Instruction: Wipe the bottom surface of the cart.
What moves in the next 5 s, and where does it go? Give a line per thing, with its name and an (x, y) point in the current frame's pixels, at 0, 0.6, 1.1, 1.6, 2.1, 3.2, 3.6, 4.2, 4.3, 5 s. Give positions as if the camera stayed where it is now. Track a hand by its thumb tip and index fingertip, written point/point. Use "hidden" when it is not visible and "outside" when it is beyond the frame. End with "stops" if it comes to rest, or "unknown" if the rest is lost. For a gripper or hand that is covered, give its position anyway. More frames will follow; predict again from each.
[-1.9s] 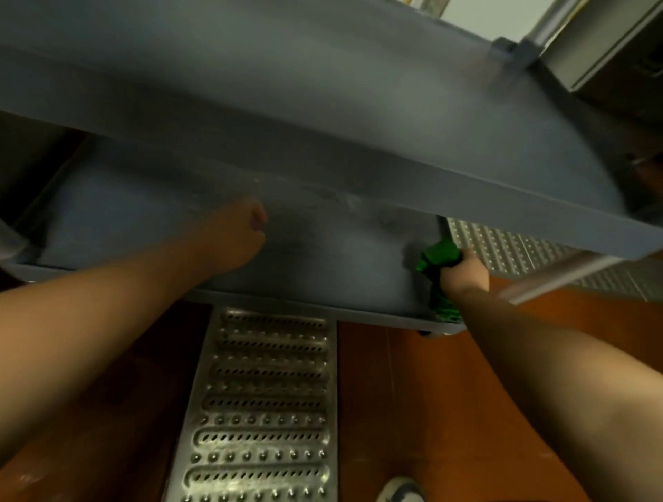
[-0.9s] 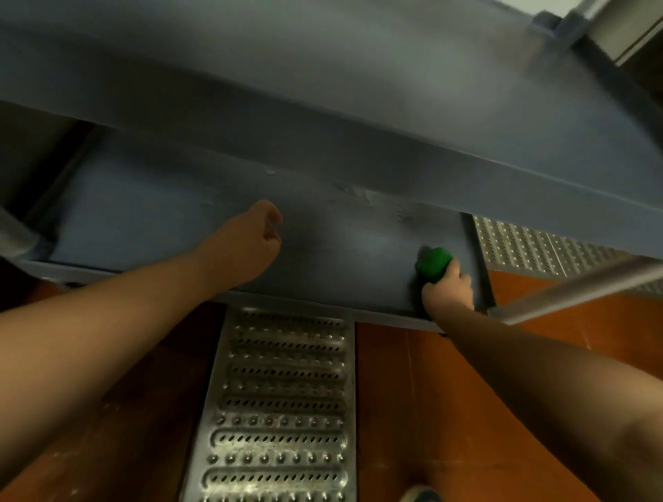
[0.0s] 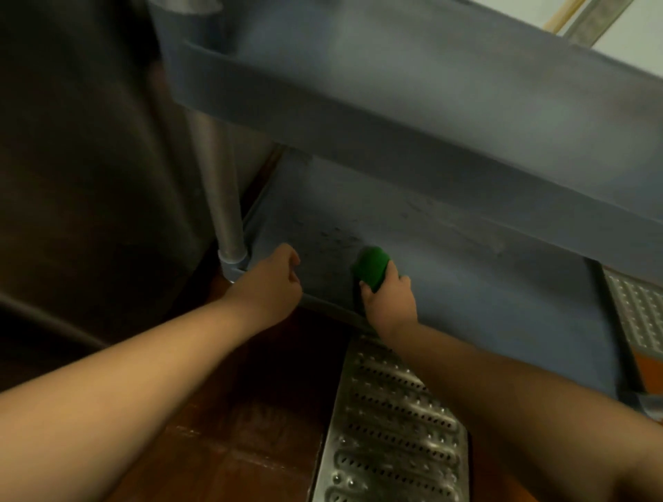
green cloth: (372, 267) (253, 234) (330, 261) (520, 323) (609, 341) (396, 259) (280, 232) (285, 239) (315, 245) (560, 325)
left hand: (292, 278)/(299, 265) (244, 284)/(244, 263) (304, 280)/(307, 265) (438, 303)/(438, 293) (439, 297)/(444, 287) (308, 265)/(315, 247) (241, 278)/(230, 288) (275, 250)/(287, 250) (291, 265)/(296, 253) (440, 287)/(438, 273)
right hand: (362, 280)/(389, 263) (252, 242)/(256, 203) (342, 281)/(342, 236) (528, 337)/(544, 300) (619, 357)/(647, 327) (396, 276)/(414, 245) (288, 250)/(296, 210) (304, 248)/(293, 209) (334, 257)/(327, 218) (580, 340)/(588, 317)

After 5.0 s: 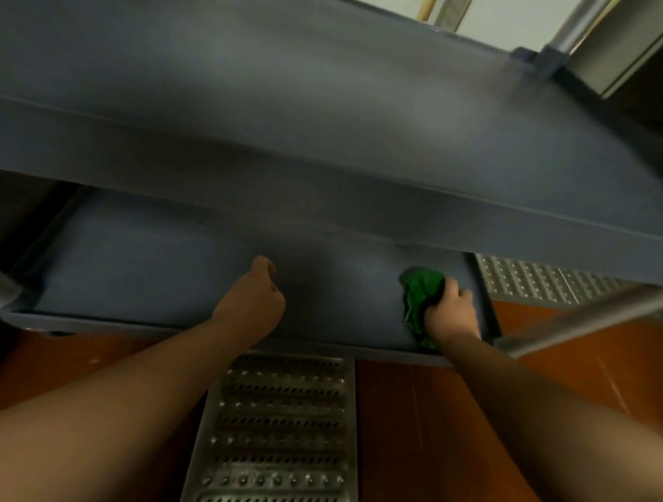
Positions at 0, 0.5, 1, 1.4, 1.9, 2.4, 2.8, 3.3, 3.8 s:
green cloth: (422, 295) (425, 292) (304, 281) (151, 269) (34, 277) (31, 283) (94, 277) (333, 292) (466, 325)
left hand: (271, 283)/(271, 268) (262, 289)/(265, 280) (140, 296)/(146, 281) (7, 334)/(6, 316) outside outside (23, 334)/(23, 313) (223, 293)/(226, 278) (324, 315)/(329, 294)
right hand: (438, 306)/(445, 282) (418, 315)/(438, 279) (298, 306)/(316, 269) (150, 303)/(172, 247) (12, 289)/(17, 256) (26, 293)/(17, 268) (114, 292)/(99, 257) (338, 295)/(348, 273) (480, 320)/(488, 309)

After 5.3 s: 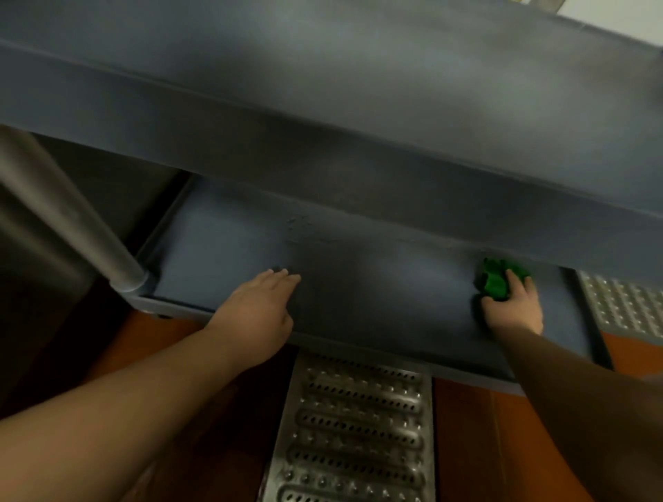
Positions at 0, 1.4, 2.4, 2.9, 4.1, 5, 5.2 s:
green cloth: (498, 279) (344, 244) (503, 267) (286, 217) (472, 269) (433, 269) (362, 247)
left hand: (289, 306)/(298, 264) (258, 303)/(257, 272) (323, 290)/(326, 263) (204, 292)/(202, 259) (349, 293)/(354, 265) (295, 290)/(301, 260) (238, 299)/(243, 266)
right hand: (485, 298)/(509, 274) (357, 269)/(352, 230) (493, 288)/(510, 266) (289, 244)/(293, 208) (482, 295)/(485, 257) (424, 291)/(443, 260) (358, 270)/(372, 235)

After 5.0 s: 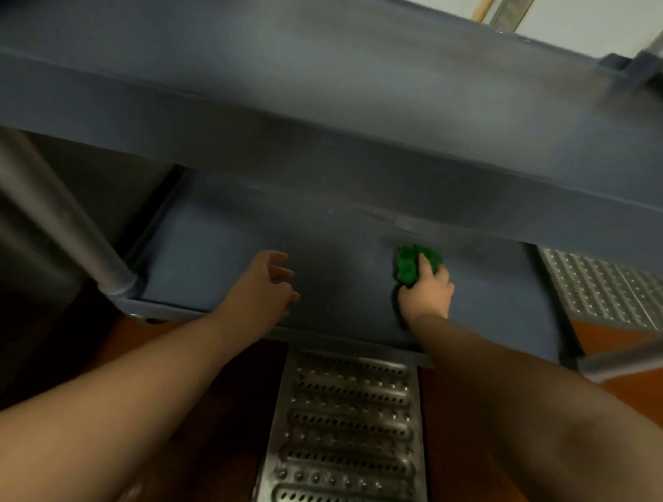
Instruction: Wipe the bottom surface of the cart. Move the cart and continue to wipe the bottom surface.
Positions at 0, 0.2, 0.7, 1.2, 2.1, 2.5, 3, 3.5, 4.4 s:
green cloth: (413, 265) (346, 246) (155, 233) (325, 267) (365, 306) hidden hidden hidden hidden
left hand: (283, 287)/(287, 258) (228, 297)/(231, 266) (125, 324)/(129, 293) (268, 300)/(271, 270) (278, 306)/(276, 287) unknown
right hand: (406, 285)/(422, 256) (343, 269)/(355, 236) (164, 256)/(156, 220) (344, 294)/(330, 251) (370, 320)/(365, 288) unknown

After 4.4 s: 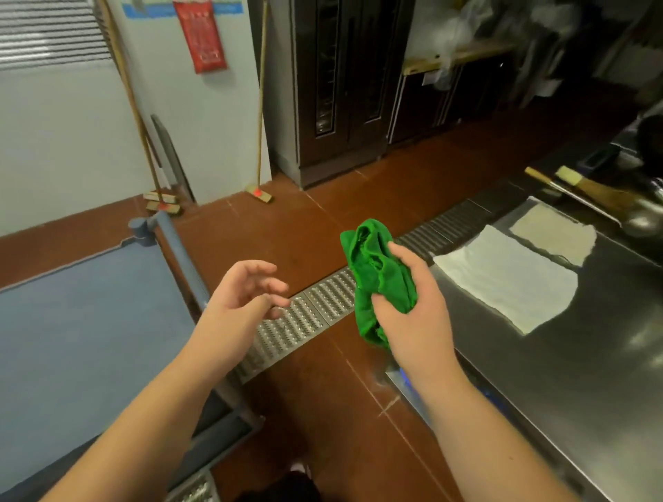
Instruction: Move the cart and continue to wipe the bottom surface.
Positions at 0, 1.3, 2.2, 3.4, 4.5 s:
green cloth: (378, 279) (228, 85) (4, 96) outside (92, 315)
left hand: (264, 299)/(276, 274) (187, 109)/(182, 95) outside outside (132, 281)/(136, 285)
right hand: (372, 293)/(386, 243) (235, 96)/(222, 70) (25, 104)/outside outside (82, 314)/(94, 315)

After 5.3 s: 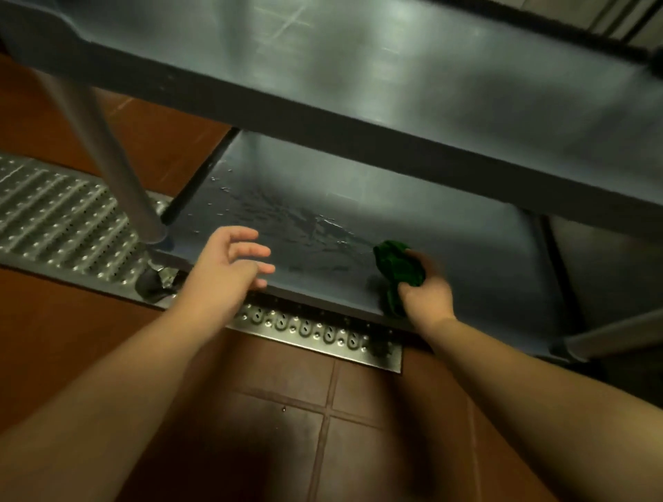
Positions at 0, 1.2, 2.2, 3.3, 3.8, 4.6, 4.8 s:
green cloth: (398, 269) (508, 288) (525, 302) (463, 287) (462, 287) (315, 254) (300, 251)
gray three-shelf utility cart: (373, 145) (373, 145) (373, 145) (373, 145) (335, 139) (299, 128) (289, 122)
left hand: (253, 266)/(257, 237) (387, 272)/(403, 248) (390, 278)/(402, 255) (288, 282)/(303, 253) (255, 288)/(259, 268) (237, 285)/(239, 277) (235, 278)/(241, 276)
right hand: (406, 285)/(403, 255) (512, 299)/(513, 281) (514, 323)/(534, 292) (451, 310)/(473, 281) (450, 309)/(470, 281) (302, 278)/(323, 244) (288, 277)/(309, 240)

